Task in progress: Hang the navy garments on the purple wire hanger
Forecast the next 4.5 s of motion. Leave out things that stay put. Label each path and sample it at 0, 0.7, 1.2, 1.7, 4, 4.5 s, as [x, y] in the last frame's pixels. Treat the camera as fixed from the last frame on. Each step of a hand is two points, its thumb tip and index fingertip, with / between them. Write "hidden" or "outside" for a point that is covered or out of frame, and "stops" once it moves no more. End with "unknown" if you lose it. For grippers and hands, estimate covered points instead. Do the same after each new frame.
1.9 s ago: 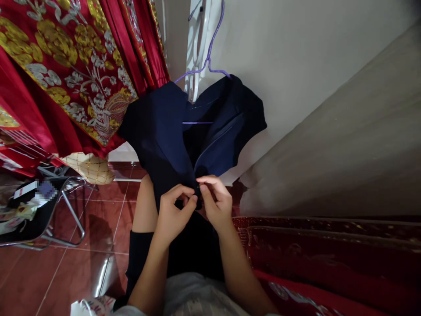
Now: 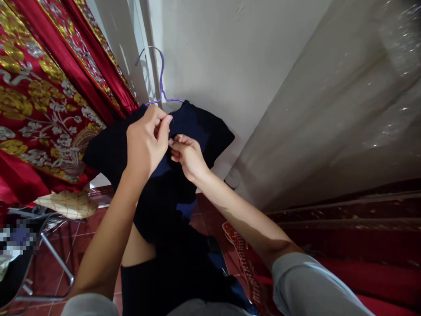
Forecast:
navy dress: [164, 171] [156, 177] [166, 200] [178, 212] [188, 165] [188, 162]
right hand: [170, 140]/[181, 142] [172, 167]/[177, 177] [163, 200]/[162, 185] [169, 193]/[177, 199] unknown

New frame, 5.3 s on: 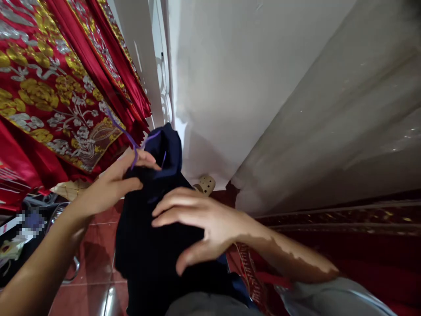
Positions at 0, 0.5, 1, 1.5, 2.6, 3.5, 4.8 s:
navy dress: [155, 206] [156, 200] [171, 164] [170, 153] [168, 162] [174, 165] [184, 161]
purple wire hanger: [138, 151] [136, 143] [165, 96] stops
left hand: [146, 178]/[155, 164] [119, 158]/[118, 140] [167, 171]/[174, 151] [181, 185]/[177, 186] [174, 193]/[171, 190] [181, 194]/[180, 196] [127, 159]/[128, 162]
right hand: [168, 252]/[151, 222] [204, 141]/[204, 152] unknown

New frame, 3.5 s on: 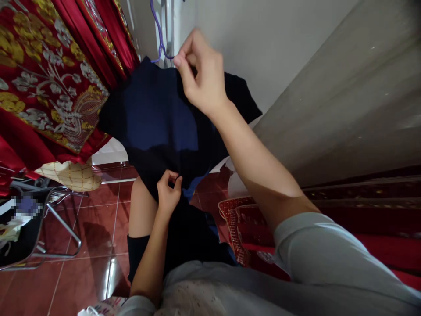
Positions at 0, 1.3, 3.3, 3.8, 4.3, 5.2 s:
navy dress: [172, 145] [182, 142] [178, 138] [196, 147] [192, 135] [156, 191]
purple wire hanger: [162, 55] [162, 55] [154, 55] [163, 56] [163, 56] [158, 117]
left hand: [180, 176]/[179, 178] [120, 141]/[121, 144] [122, 91]/[123, 94] [128, 80]/[123, 85] [132, 88]/[122, 89] [166, 128]/[163, 90]
right hand: [172, 63]/[177, 74] [170, 162]/[173, 163] [218, 79]/[225, 71] unknown

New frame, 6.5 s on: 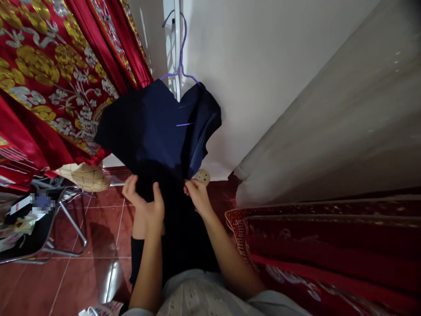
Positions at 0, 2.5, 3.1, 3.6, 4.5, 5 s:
navy dress: [164, 149] [194, 180] [196, 164] [185, 164] [180, 158] [209, 141]
right hand: [184, 179]/[186, 190] [192, 149]/[192, 149] [195, 105]/[191, 108] [207, 117]/[216, 125] [201, 122]/[202, 122] unknown

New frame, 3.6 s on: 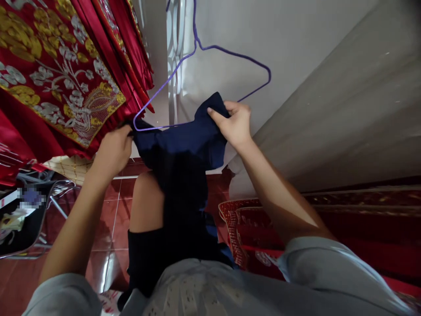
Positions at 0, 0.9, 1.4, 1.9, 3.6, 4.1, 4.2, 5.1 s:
navy dress: [183, 158] [179, 151] [208, 134] [198, 131] [187, 142] [174, 140] [171, 142] [171, 143]
right hand: [207, 109]/[216, 118] [201, 113]/[202, 113] unknown

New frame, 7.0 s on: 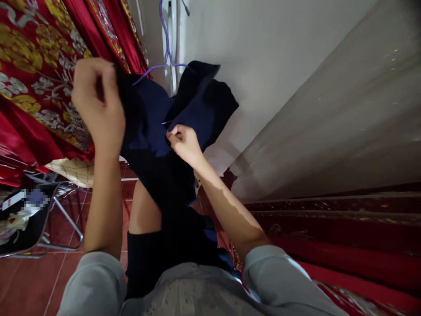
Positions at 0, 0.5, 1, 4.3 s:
navy dress: [164, 145] [189, 147] [178, 176] [204, 141]
left hand: [107, 70]/[115, 86] [139, 148]/[141, 153] [175, 139]/[179, 140] [151, 77]/[145, 88]
right hand: [166, 132]/[174, 139] [189, 159]/[194, 167] [169, 160]/[168, 156] unknown

